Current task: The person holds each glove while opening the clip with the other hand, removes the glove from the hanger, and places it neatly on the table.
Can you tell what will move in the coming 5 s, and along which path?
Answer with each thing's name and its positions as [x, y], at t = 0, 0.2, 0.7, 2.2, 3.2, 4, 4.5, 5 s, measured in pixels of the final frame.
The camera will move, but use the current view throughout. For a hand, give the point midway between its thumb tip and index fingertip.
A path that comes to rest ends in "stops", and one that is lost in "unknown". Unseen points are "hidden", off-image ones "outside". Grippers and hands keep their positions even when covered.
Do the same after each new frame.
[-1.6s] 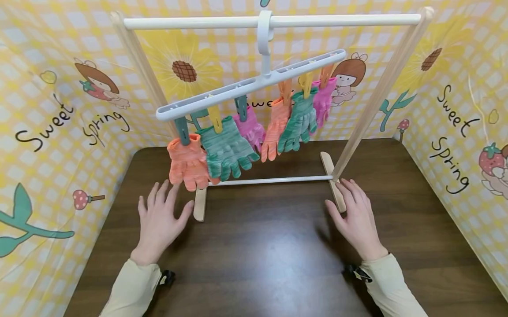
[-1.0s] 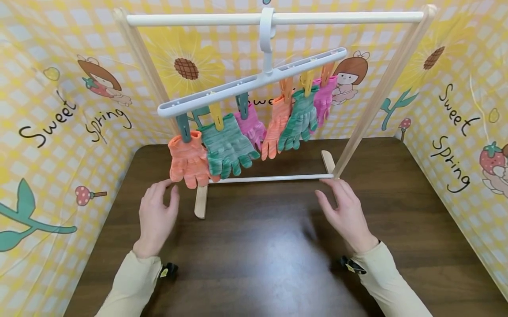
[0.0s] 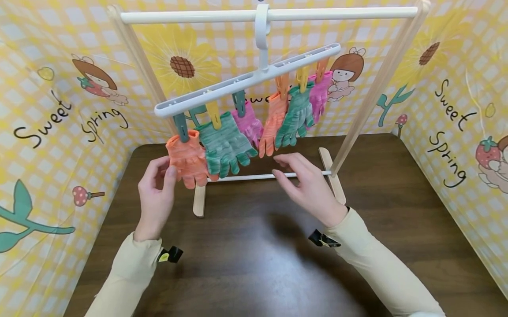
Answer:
orange knit glove: [188, 159] [189, 160] [192, 162] [196, 173] [198, 171] [200, 174] stops
left hand: [169, 162] [172, 158] [177, 153] [175, 154] [179, 155] [181, 161] [182, 163] [179, 165]
right hand: [265, 167] [252, 161] [217, 146] [173, 130] [175, 121] [173, 121] [175, 124] [189, 133]

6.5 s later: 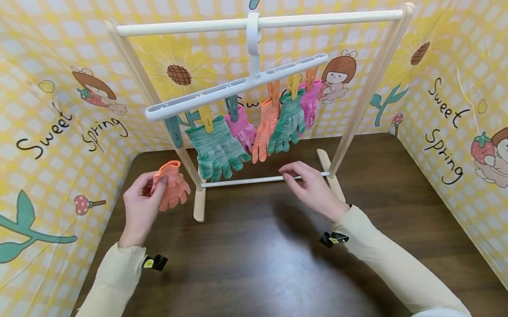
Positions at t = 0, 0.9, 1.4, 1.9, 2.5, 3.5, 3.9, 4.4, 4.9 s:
orange knit glove: [171, 186] [162, 179] [163, 171] [164, 191] [162, 195] [157, 195] [154, 199] stops
left hand: [158, 177] [152, 172] [153, 174] [171, 192] [176, 201] [183, 199] [191, 182] [194, 168] [206, 165]
right hand: [273, 174] [291, 181] [292, 182] [293, 185] [293, 187] [290, 187] [288, 185] [283, 180] [276, 173]

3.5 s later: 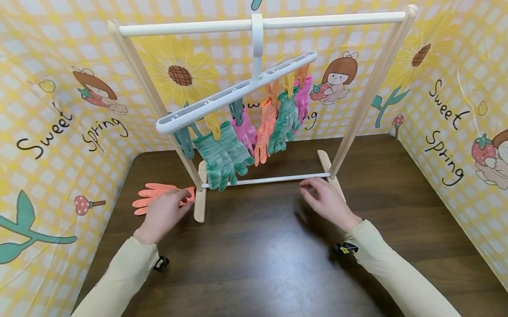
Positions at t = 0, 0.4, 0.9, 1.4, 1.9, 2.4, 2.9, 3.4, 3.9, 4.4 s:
green knit glove: [223, 155] [223, 155] [223, 155] [223, 155] [224, 156] [222, 156] [223, 160] [226, 168] stops
left hand: [183, 199] [192, 183] [195, 169] [207, 166] [206, 160] [202, 155] [196, 149] [198, 151] [201, 156] [206, 157]
right hand: [291, 188] [289, 186] [284, 181] [277, 174] [265, 165] [243, 149] [219, 129] [206, 123] [202, 119] [202, 118]

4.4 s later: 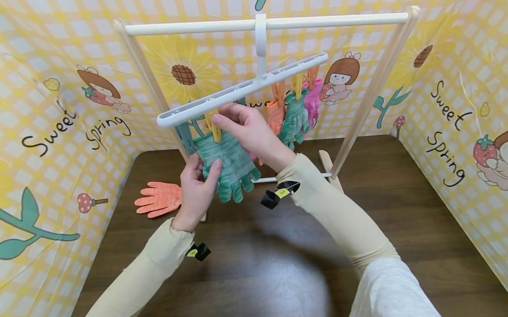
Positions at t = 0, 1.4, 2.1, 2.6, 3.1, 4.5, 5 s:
green knit glove: [229, 166] [231, 176] [230, 180] [229, 183] [224, 186] [247, 186] [240, 205]
left hand: [209, 155] [215, 169] [215, 173] [213, 176] [210, 180] [229, 192] [239, 214]
right hand: [205, 117] [206, 116] [207, 120] [210, 119] [218, 126] [291, 179] [294, 191]

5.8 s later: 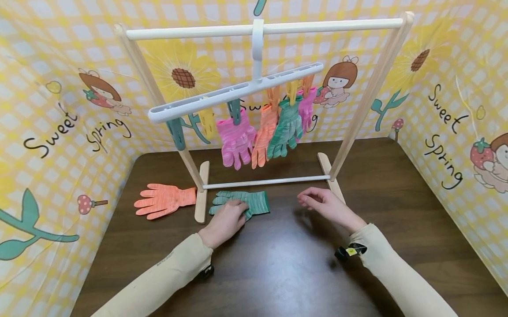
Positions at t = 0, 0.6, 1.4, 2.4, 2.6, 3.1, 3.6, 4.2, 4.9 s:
pink knit glove: [237, 140] [237, 140] [237, 140] [237, 140] [236, 140] [234, 141] [232, 147] [236, 152] [238, 154]
left hand: [239, 212] [238, 204] [216, 163] [225, 141] [225, 141] [221, 144] [216, 142] [218, 142] [221, 143]
right hand: [291, 197] [289, 197] [287, 189] [273, 173] [268, 168] [256, 157] [249, 151] [233, 118] [226, 109]

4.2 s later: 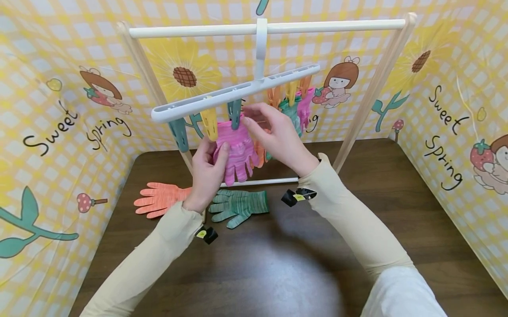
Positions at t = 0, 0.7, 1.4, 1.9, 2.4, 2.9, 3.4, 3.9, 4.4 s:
pink knit glove: [237, 151] [238, 153] [241, 155] [240, 160] [241, 167] [245, 173] [256, 179] [276, 177] [299, 176]
left hand: [219, 141] [222, 143] [224, 147] [225, 153] [227, 161] [231, 166] [246, 174] [264, 177] [285, 178]
right hand: [235, 117] [228, 108] [229, 108] [229, 106] [229, 109] [233, 107] [272, 134] [310, 160] [324, 173]

